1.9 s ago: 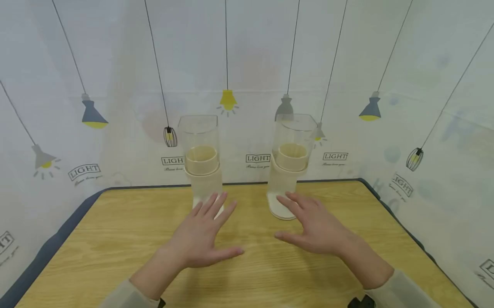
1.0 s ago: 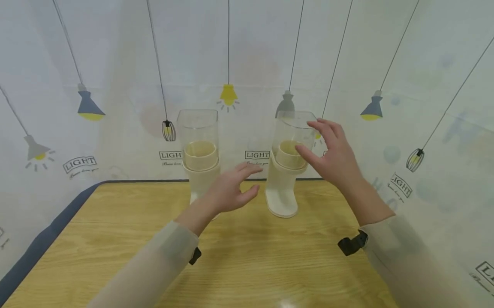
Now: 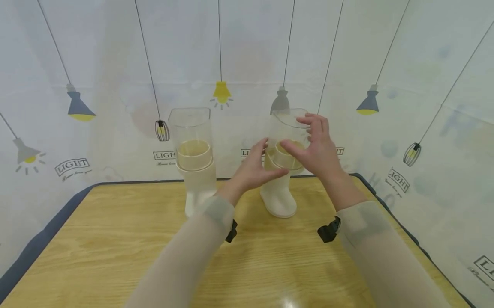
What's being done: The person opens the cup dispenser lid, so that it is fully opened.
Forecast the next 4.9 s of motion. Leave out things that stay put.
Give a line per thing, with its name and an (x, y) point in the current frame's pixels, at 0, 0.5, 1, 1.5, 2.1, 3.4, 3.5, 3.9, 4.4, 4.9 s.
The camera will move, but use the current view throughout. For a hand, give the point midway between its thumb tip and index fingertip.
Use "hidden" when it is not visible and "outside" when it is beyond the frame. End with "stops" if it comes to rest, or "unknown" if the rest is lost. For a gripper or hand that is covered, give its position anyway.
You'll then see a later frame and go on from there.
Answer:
left hand: (277, 153) (281, 155) stops
right hand: (290, 133) (292, 133) (294, 134) (295, 136) (296, 136) (291, 127) (291, 127) (290, 124) (284, 124) (283, 125)

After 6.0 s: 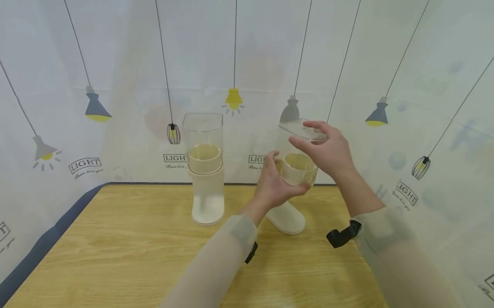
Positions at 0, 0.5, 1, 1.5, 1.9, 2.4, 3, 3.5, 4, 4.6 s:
clear plastic dispenser lid: (300, 145) (300, 146) (303, 146) (304, 146) (309, 142) (328, 138) (359, 150) (371, 173) (373, 192) (367, 198)
right hand: (296, 132) (297, 132) (299, 132) (302, 131) (309, 124) (329, 119) (360, 130) (370, 153) (375, 171) (371, 180)

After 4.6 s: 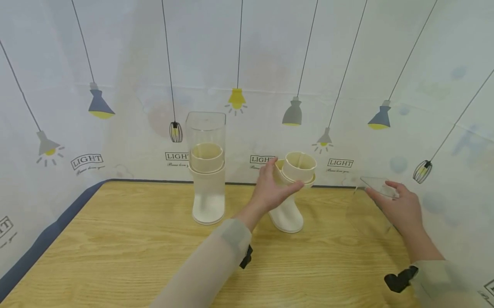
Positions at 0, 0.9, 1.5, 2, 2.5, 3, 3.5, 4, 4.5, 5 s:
clear plastic dispenser lid: (368, 201) (365, 196) (362, 191) stops
left hand: (288, 168) (292, 167) (293, 166) (294, 166) (293, 166) (292, 165) (280, 173) (268, 189) (242, 193) (210, 185)
right hand: (373, 183) (367, 182) (362, 177) (360, 175) (358, 174) (361, 172) (361, 160) (327, 166) (297, 173) (263, 175)

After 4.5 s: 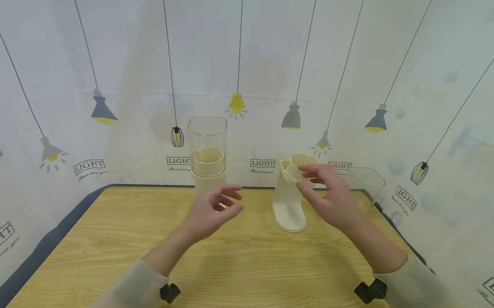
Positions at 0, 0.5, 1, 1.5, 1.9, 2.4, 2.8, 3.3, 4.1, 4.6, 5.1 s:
left hand: (243, 196) (211, 189) (193, 174) (199, 160) (206, 156) (206, 160) (207, 165) (209, 168) stops
right hand: (297, 176) (264, 178) (240, 161) (224, 144) (214, 143) (217, 145) (220, 144) (220, 146) (213, 146) (211, 143) (211, 140)

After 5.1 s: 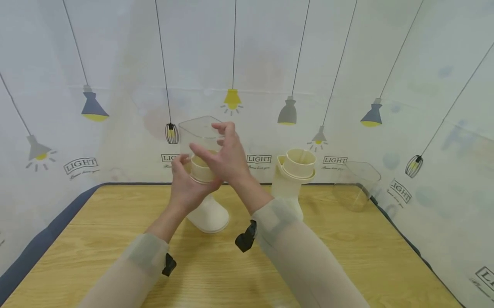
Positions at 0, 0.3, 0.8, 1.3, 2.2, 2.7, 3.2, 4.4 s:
clear plastic dispenser lid: (201, 143) (198, 143) (198, 142) (199, 142) (199, 141) (200, 140) (207, 139) (260, 149)
left hand: (206, 165) (206, 167) (205, 166) (206, 167) (206, 167) (206, 168) (205, 166) (202, 175)
right hand: (206, 136) (203, 139) (202, 137) (203, 136) (203, 133) (204, 135) (212, 132) (265, 143)

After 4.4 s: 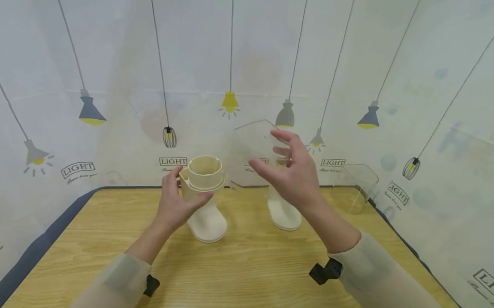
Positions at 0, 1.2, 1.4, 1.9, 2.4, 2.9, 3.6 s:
clear plastic dispenser lid: (256, 153) (330, 201) (337, 201) (354, 213) (373, 220) (374, 217) (372, 214)
cream cup dispenser stand: (205, 197) (203, 195) (200, 194) (198, 192) (199, 190) stops
left hand: (200, 179) (198, 173) (195, 172) (193, 169) (192, 168) (193, 167) (195, 163)
right hand: (261, 147) (324, 192) (334, 194) (353, 202) (374, 203) (377, 200) (375, 199)

